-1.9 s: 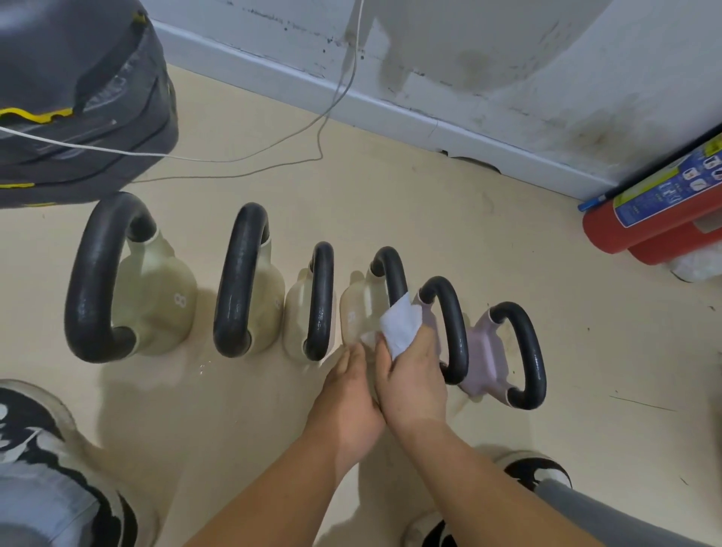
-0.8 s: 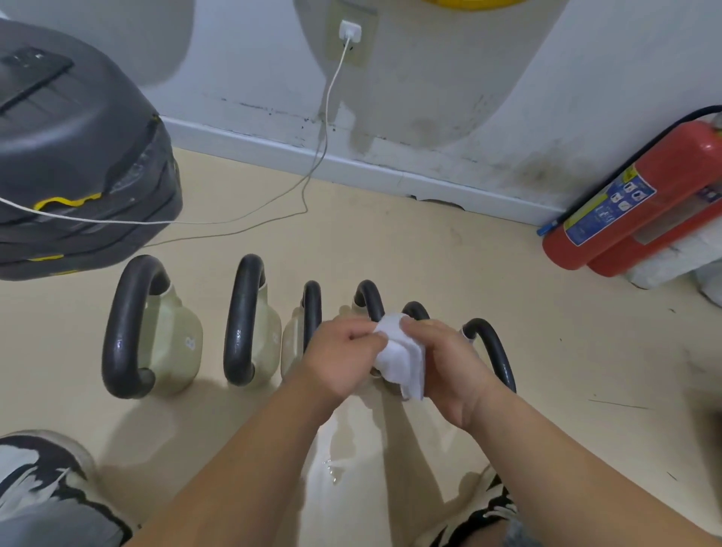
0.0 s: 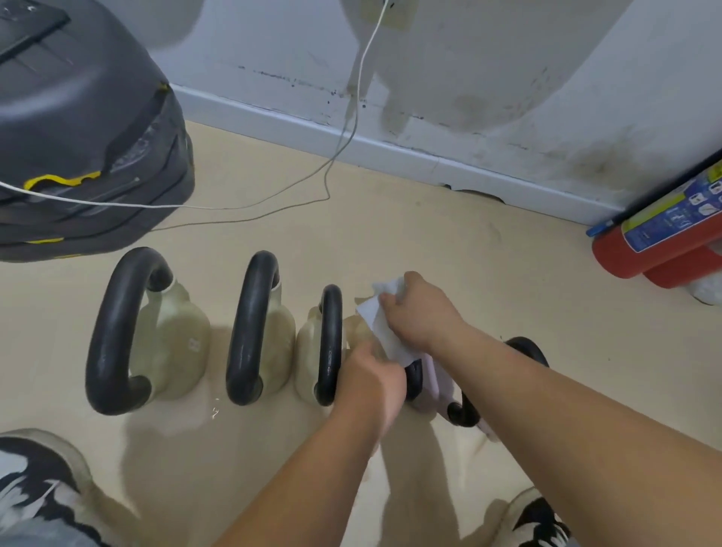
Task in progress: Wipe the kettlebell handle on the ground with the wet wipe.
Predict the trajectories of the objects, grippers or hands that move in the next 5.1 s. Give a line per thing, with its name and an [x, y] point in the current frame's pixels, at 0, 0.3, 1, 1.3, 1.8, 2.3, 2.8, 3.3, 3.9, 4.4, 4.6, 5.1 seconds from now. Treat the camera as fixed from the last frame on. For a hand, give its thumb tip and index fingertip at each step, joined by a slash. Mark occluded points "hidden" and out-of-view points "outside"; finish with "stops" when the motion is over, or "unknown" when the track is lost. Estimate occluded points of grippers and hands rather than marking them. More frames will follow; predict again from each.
white wet wipe: [386, 320] [379, 318] [382, 311] [398, 329] [402, 375] [406, 392] [385, 441] [348, 451] [336, 424] [336, 388] [337, 390] [340, 371]
left hand: [382, 360]/[390, 361] [385, 382]/[386, 369] [377, 403]/[367, 339] [397, 414]/[369, 361] [392, 444]/[379, 393] [385, 449]/[384, 406] [375, 458]/[383, 472] [324, 466]/[332, 467] [346, 393]/[308, 435] [328, 365]/[330, 369] [336, 364]/[351, 345] [322, 336]/[319, 355]
right hand: [389, 291]/[397, 287] [389, 304]/[386, 310] [386, 300]/[395, 310] [396, 345]/[405, 355] [394, 394]/[404, 386] [389, 404]/[397, 423] [375, 437]/[359, 470] [352, 452]/[313, 461] [354, 382]/[326, 375] [344, 358]/[348, 323] [339, 361]/[322, 336] [355, 360]/[342, 350]

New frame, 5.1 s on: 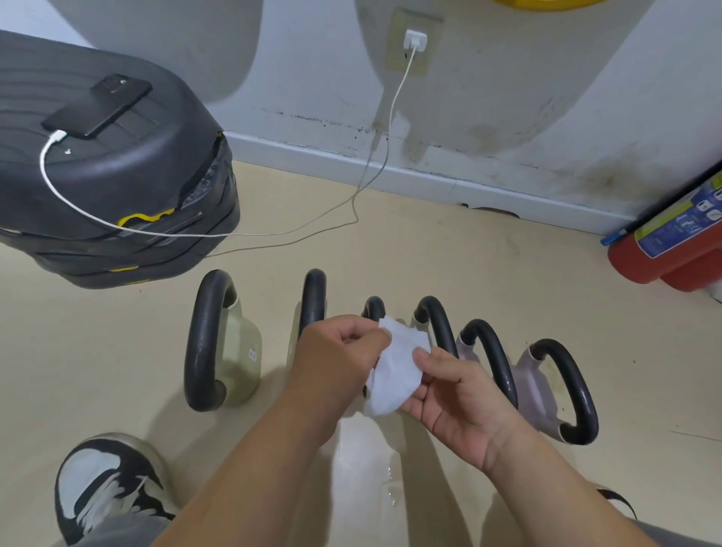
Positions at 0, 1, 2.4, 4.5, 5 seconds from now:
white wet wipe: [397, 365] [380, 323] [367, 317] [385, 385] [363, 304]
left hand: [382, 335]/[382, 350] [373, 364]/[377, 355] [395, 368]/[390, 353] [372, 422]/[346, 371] [353, 424]/[338, 363]
right hand: [408, 356]/[392, 351] [397, 324]/[396, 309] [360, 331]/[366, 321] [361, 393]/[378, 361] [366, 325]/[369, 314]

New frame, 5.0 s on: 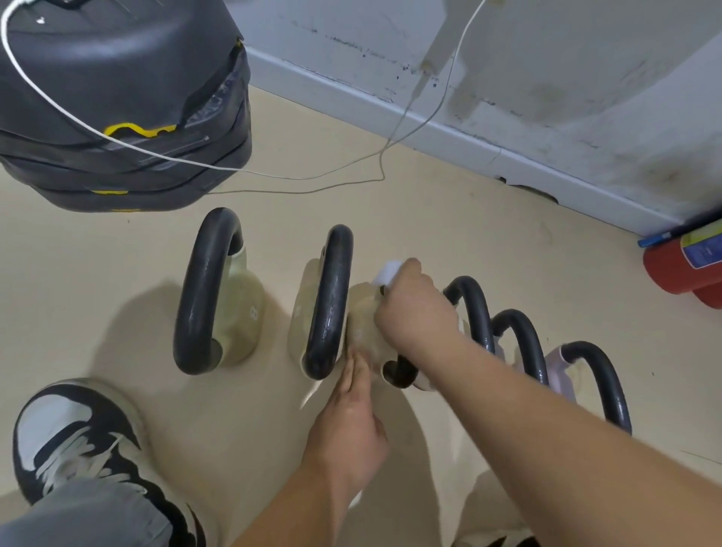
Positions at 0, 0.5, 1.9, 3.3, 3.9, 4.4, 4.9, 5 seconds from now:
white wet wipe: [389, 274] [398, 286] [422, 396] [394, 302] [381, 311] [404, 334] [404, 343] [402, 363]
left hand: [361, 407]/[352, 337] [369, 393]/[361, 341] [397, 420]/[408, 437] [387, 387]/[386, 377] [385, 393]/[394, 388] [357, 430]/[370, 417] [349, 411]/[351, 401] [348, 426]/[353, 408]
right hand: [391, 299]/[394, 287] [377, 275]/[379, 283] [392, 391]/[398, 406] [398, 281]/[406, 267] [375, 286]/[384, 279] [392, 345]/[402, 353] [392, 359]/[406, 366] [390, 374]/[404, 372]

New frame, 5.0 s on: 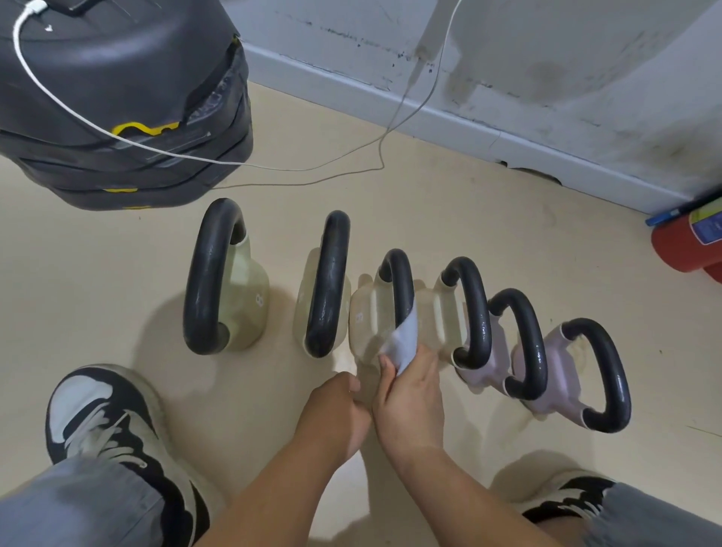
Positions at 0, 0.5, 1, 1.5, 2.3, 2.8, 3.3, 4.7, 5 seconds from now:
white wet wipe: [402, 342] [383, 415] [368, 439] [300, 318] [347, 230] [331, 249] [350, 212] [338, 239] [323, 241]
left hand: [352, 403]/[357, 387] [369, 397]/[376, 396] [393, 389]/[362, 413] [340, 266]/[329, 293] [333, 165]/[337, 177] [322, 231]/[319, 201] [355, 228]/[330, 217] [354, 257]/[340, 211] [310, 236]/[318, 228]
right hand: [390, 353]/[404, 351] [380, 416]/[377, 426] [392, 374]/[329, 411] [350, 283]/[326, 264] [368, 224]/[366, 200] [371, 232]/[365, 205] [391, 228]/[373, 207] [368, 241]/[346, 225] [321, 246]/[316, 259]

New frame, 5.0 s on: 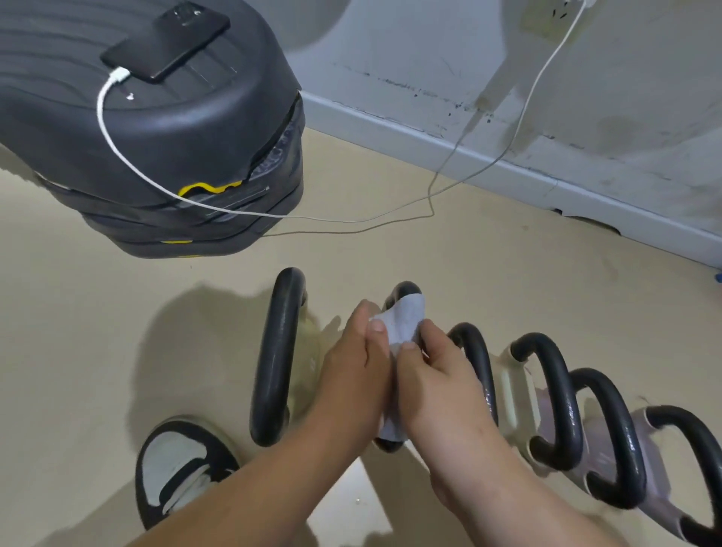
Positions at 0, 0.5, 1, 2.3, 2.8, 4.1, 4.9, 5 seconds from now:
white wet wipe: [400, 327] [400, 336] [391, 346] [397, 354] [369, 423] [379, 423] [376, 487] [378, 490]
left hand: [384, 319]/[390, 306] [359, 353]/[354, 316] [377, 368]/[384, 371] [377, 371]/[395, 401] [356, 430]/[357, 406] [340, 455]/[340, 396] [397, 454]/[367, 456] [386, 436]/[360, 452]
right hand: [402, 337]/[395, 351] [384, 293]/[390, 289] [386, 320]/[398, 316] [382, 350]/[397, 345] [360, 426]/[392, 407] [363, 433]/[400, 394] [341, 510]/[332, 468] [340, 509]/[345, 453]

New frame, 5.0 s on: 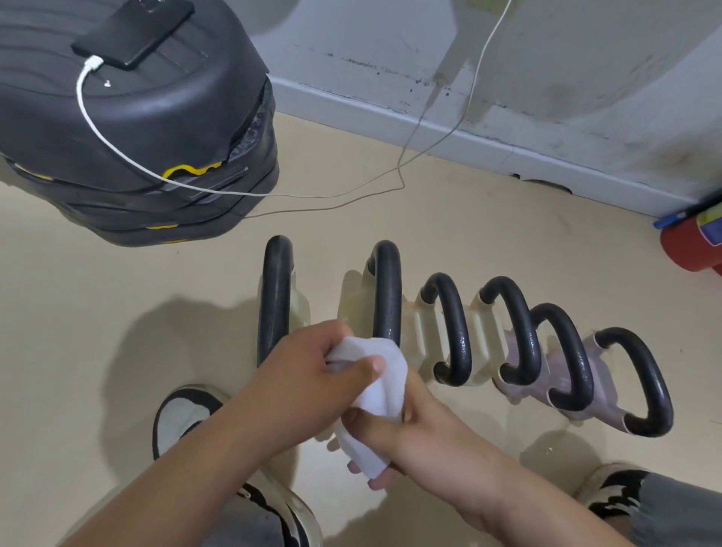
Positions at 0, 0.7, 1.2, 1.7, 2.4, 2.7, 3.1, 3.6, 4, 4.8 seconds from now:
white wet wipe: [376, 395] [386, 310] [393, 244] [394, 238] [393, 327] [396, 318] [386, 360] [374, 386] [356, 454] [399, 304]
left hand: [378, 355]/[358, 370] [367, 289]/[345, 235] [411, 283]/[399, 236] [405, 268]/[400, 262] [382, 391]/[402, 373] [401, 328]/[382, 279] [380, 378]/[378, 342] [359, 384]/[371, 372] [354, 392]/[333, 410] [421, 351]/[419, 308]
right hand: [347, 409]/[345, 372] [416, 308]/[419, 287] [440, 277]/[426, 275] [457, 266]/[441, 250] [434, 360]/[414, 349] [406, 349]/[376, 332] [406, 373]/[380, 351] [383, 393]/[347, 394] [399, 410]/[389, 431] [443, 339]/[433, 322]

